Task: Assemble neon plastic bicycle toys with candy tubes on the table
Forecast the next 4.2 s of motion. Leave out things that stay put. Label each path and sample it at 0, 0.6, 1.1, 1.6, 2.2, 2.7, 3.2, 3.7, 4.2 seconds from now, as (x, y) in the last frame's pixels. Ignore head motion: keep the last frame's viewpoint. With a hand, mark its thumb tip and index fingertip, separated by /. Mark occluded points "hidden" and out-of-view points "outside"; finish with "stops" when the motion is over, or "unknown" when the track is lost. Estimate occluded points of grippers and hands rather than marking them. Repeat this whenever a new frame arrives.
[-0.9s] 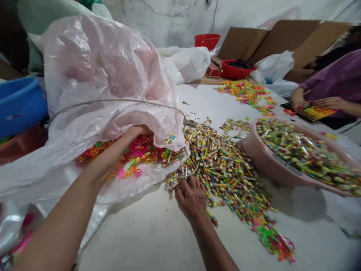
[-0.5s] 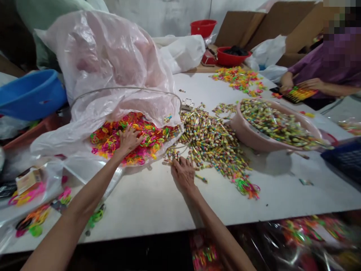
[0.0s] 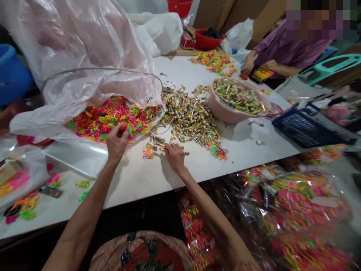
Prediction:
green toy bicycle with pink and red wheels: (122, 130) (141, 171) (149, 174) (149, 173) (150, 177) (155, 169) stops
orange toy bicycle with yellow-green wheel: (148, 153) (148, 153) (148, 153) (148, 153) (148, 153) (148, 153) (143, 156) (154, 173) (155, 175)
clear candy tube: hidden (155, 155) (154, 172) (155, 174) (157, 179) (162, 167) stops
clear candy tube: hidden hidden hidden hidden hidden (167, 153) (169, 157) (161, 171) (161, 174)
left hand: (129, 129)/(128, 126) (142, 170)/(138, 166) (148, 174)/(144, 171) (149, 175)/(146, 174) (152, 178)/(148, 179) (143, 158)/(146, 157) (145, 154)/(142, 153) (155, 174)/(151, 170) (156, 174)/(154, 171)
right hand: (166, 149)/(163, 146) (156, 159)/(156, 159) (152, 168)/(151, 168) (155, 174)/(155, 172) (155, 179)/(156, 178) (169, 157)/(166, 155) (165, 158)/(166, 153) (160, 170)/(163, 166) (161, 170)/(161, 169)

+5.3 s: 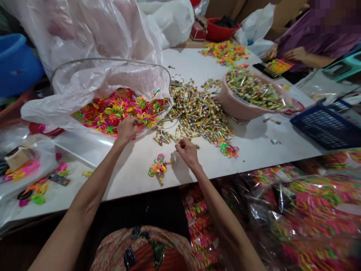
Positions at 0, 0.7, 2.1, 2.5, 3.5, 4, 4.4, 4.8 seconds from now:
green and pink toy bicycle with red wheel: hidden (135, 142) (141, 155) (148, 155) (151, 167) (153, 164) (155, 166) (158, 166)
yellow toy bicycle with green and pink wheels: hidden hidden hidden hidden (139, 184) (143, 181) (144, 182) (140, 172)
clear candy tube: (178, 143) (156, 146) (159, 157) (154, 163) (160, 178) (161, 167) (163, 167) (165, 168)
left hand: (136, 127)/(138, 124) (129, 137)/(134, 141) (142, 159)/(141, 154) (150, 159)/(147, 153) (151, 169)/(152, 164) (153, 165)/(148, 163) (155, 167)/(152, 167) (160, 168)/(154, 169)
right hand: (178, 146)/(177, 145) (154, 144)/(157, 142) (158, 155)/(160, 153) (145, 167)/(148, 167) (151, 170)/(152, 172) (160, 164)/(160, 159) (162, 166)/(163, 162) (164, 167)/(165, 167)

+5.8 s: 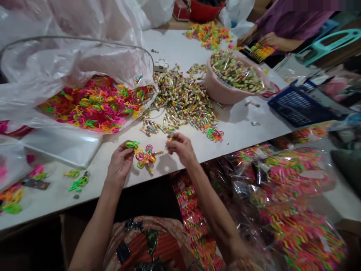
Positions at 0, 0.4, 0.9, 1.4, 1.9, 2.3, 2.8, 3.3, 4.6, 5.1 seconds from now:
orange toy bicycle with yellow-green wheel: (144, 160) (144, 160) hidden hidden hidden hidden (154, 158) (171, 154) (193, 158) (193, 158)
yellow toy bicycle with green and pink wheels: (133, 146) (132, 151) (144, 153) (146, 155) (148, 157) (156, 154) (169, 136) stops
green and pink toy bicycle with candy tube: (210, 133) (210, 133) (210, 133) (210, 133) (210, 133) (210, 133) (210, 131) (216, 135) (199, 146) (199, 146)
left hand: (134, 148)/(128, 142) (131, 151)/(122, 146) (141, 156)/(134, 155) (147, 155)/(142, 155) (148, 158)/(143, 157) (154, 154)/(149, 154) (156, 167)/(156, 153) (169, 157)/(168, 145) (120, 139)/(121, 134) (111, 118)/(116, 120)
right hand: (168, 141)/(168, 138) (145, 157)/(150, 157) (142, 155)/(148, 151) (152, 148)/(154, 150) (155, 153)/(153, 151) (156, 150)/(157, 152) (217, 133)/(211, 127) (226, 133)/(224, 133) unknown

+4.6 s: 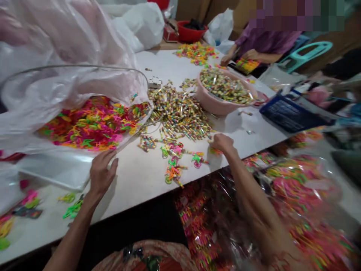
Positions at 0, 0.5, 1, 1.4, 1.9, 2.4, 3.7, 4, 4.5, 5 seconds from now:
pink toy bicycle with yellow wheel: hidden hidden (135, 170) (133, 177) (143, 182) (141, 184) (150, 184) (173, 161) stops
orange toy bicycle with pink and green wheels: hidden hidden hidden hidden hidden hidden hidden hidden (113, 142) (130, 169)
clear candy tube: hidden (154, 179) (157, 166) (147, 175) (152, 174) (151, 178) (159, 181) hidden hidden hidden
clear candy tube: hidden hidden hidden hidden hidden hidden hidden hidden (150, 141) (139, 169)
left hand: (116, 158)/(117, 152) (107, 136)/(112, 137) (131, 167)/(127, 165) (135, 171)/(130, 166) (143, 178)/(137, 174) (144, 179)/(141, 179) (155, 181)/(153, 182) (134, 170)/(133, 162) (111, 146)/(117, 145) (131, 167)/(132, 163)

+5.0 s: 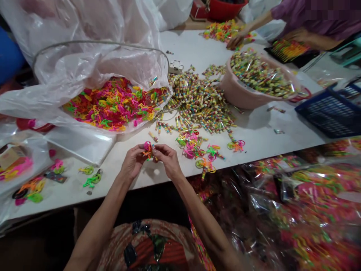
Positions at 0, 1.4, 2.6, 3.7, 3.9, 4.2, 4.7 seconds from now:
orange toy bicycle with pink and green wheels: (148, 151) (159, 165) (170, 157) stops
pink toy bicycle with green wheel: hidden hidden (134, 129) (156, 163) (151, 158) (156, 165) (153, 160)
clear candy tube: (155, 153) (165, 165) hidden hidden hidden hidden hidden
clear candy tube: hidden hidden (159, 139) (160, 162) (163, 157) (162, 163) (160, 160)
left hand: (148, 150)/(148, 147) (160, 164)/(154, 160) (138, 130)/(138, 127) (154, 159)/(150, 153) (153, 157)/(148, 150) (156, 161)/(152, 155) (156, 159)/(150, 154)
right hand: (152, 150)/(152, 148) (164, 160)/(164, 163) (158, 137)/(160, 138) (159, 161)/(158, 157) (162, 158)/(161, 155) (160, 162)/(158, 160) (158, 160)/(158, 160)

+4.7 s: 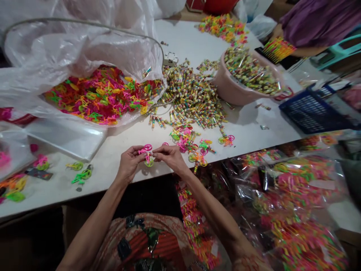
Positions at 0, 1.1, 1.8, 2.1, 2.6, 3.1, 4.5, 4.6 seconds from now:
pink toy bicycle with green wheel: (147, 154) (144, 141) stops
yellow-orange toy bicycle with red wheel: hidden (101, 124) (116, 146) (116, 153) (132, 156) (143, 161) (173, 154) (173, 154)
yellow toy bicycle with red and pink wheels: hidden hidden (116, 135) (115, 140) (113, 144) (113, 144) (126, 147) (125, 148)
clear candy tube: (153, 155) hidden hidden hidden (158, 141) stops
clear candy tube: hidden hidden (142, 141) (138, 146) (142, 155) (153, 160) hidden hidden
left hand: (149, 154)/(144, 149) (108, 120)/(105, 118) (119, 143)/(114, 138) (121, 150)/(116, 146) (134, 153)/(129, 152) (147, 155)/(141, 158) (129, 151)/(126, 147) (128, 150)/(125, 148)

